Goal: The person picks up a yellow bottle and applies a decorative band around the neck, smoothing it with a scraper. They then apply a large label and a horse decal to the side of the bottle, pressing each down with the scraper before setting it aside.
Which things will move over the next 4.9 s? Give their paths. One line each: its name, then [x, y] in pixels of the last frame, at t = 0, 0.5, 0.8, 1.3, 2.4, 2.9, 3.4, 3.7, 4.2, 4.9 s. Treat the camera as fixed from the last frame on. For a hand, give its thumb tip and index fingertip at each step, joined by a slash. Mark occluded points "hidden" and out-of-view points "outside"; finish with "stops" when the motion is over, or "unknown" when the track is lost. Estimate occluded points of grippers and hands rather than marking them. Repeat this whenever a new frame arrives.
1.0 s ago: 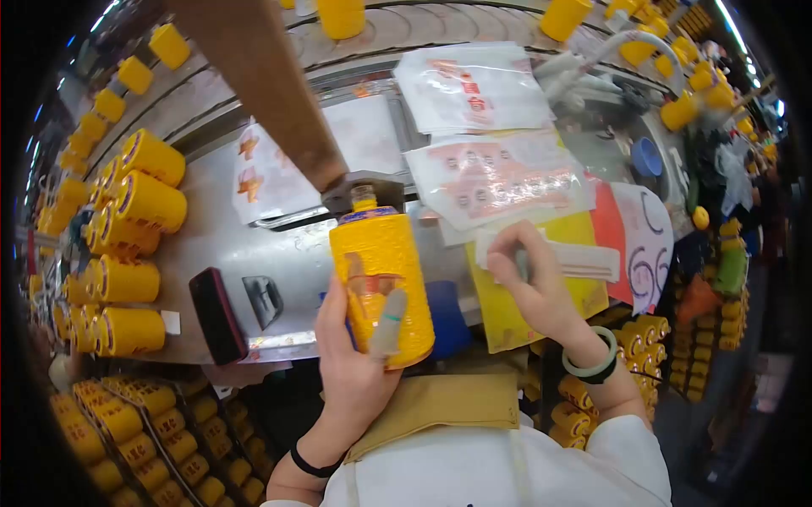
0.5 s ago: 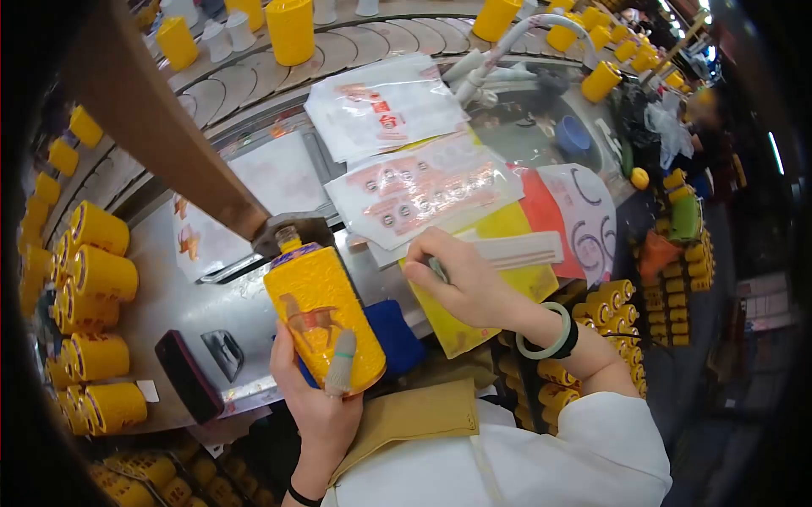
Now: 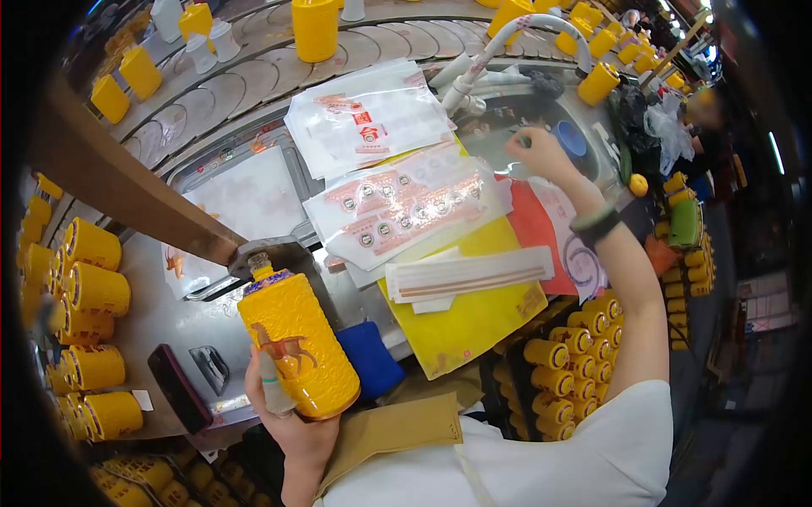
green-edged scraper: [449, 227] [480, 170] [494, 144] [349, 387] [360, 368] [359, 370] [358, 370] [358, 370] [308, 363] [312, 381]
left hand: [347, 389]/[261, 351] [340, 387]/[260, 351] [343, 386]/[262, 348] [303, 394]/[253, 337] [287, 388]/[252, 335] [300, 391]/[256, 337] [300, 392]/[255, 337] [299, 392]/[255, 337] [316, 390]/[258, 342] [325, 396]/[261, 345]
right hand: [504, 151]/[508, 147] [492, 128]/[491, 118] [473, 150]/[483, 145] [319, 390]/[325, 381] [324, 383]/[345, 364] [319, 383]/[343, 365] [318, 384]/[342, 364] [317, 384]/[341, 365] [322, 359]/[288, 334] [292, 389]/[249, 372]

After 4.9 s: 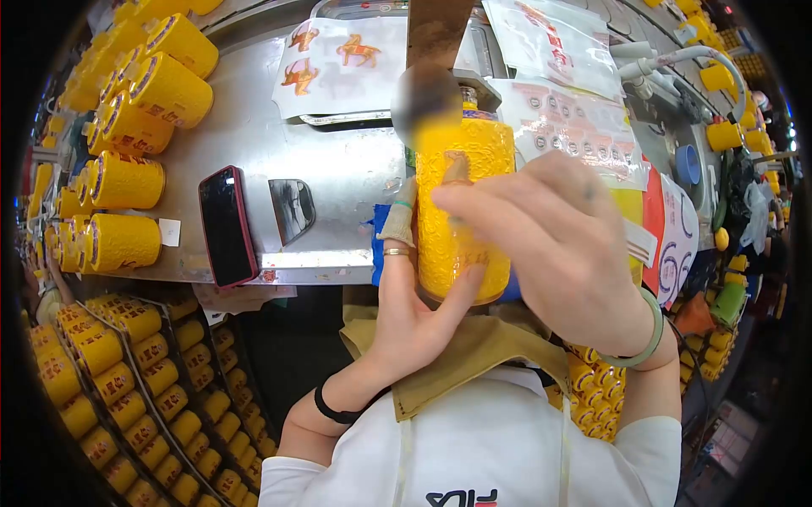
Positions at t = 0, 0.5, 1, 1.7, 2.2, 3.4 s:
yellow bottle with horse decal: [464, 203] [463, 202] [462, 205] [461, 206] [467, 206] [474, 232]
green-edged scraper: [519, 247] [507, 264] [531, 278] [515, 287] [556, 233] [604, 336]
left hand: [482, 278]/[416, 191] [474, 287]/[411, 202] [457, 281]/[449, 242] [454, 282]/[445, 250] [486, 283]/[448, 219] [461, 186]/[477, 187]
right hand: [496, 248]/[461, 201] [500, 330]/[485, 316] [538, 264]/[543, 248] [534, 264]/[538, 252] [562, 216]/[569, 192] [508, 352]/[607, 295]

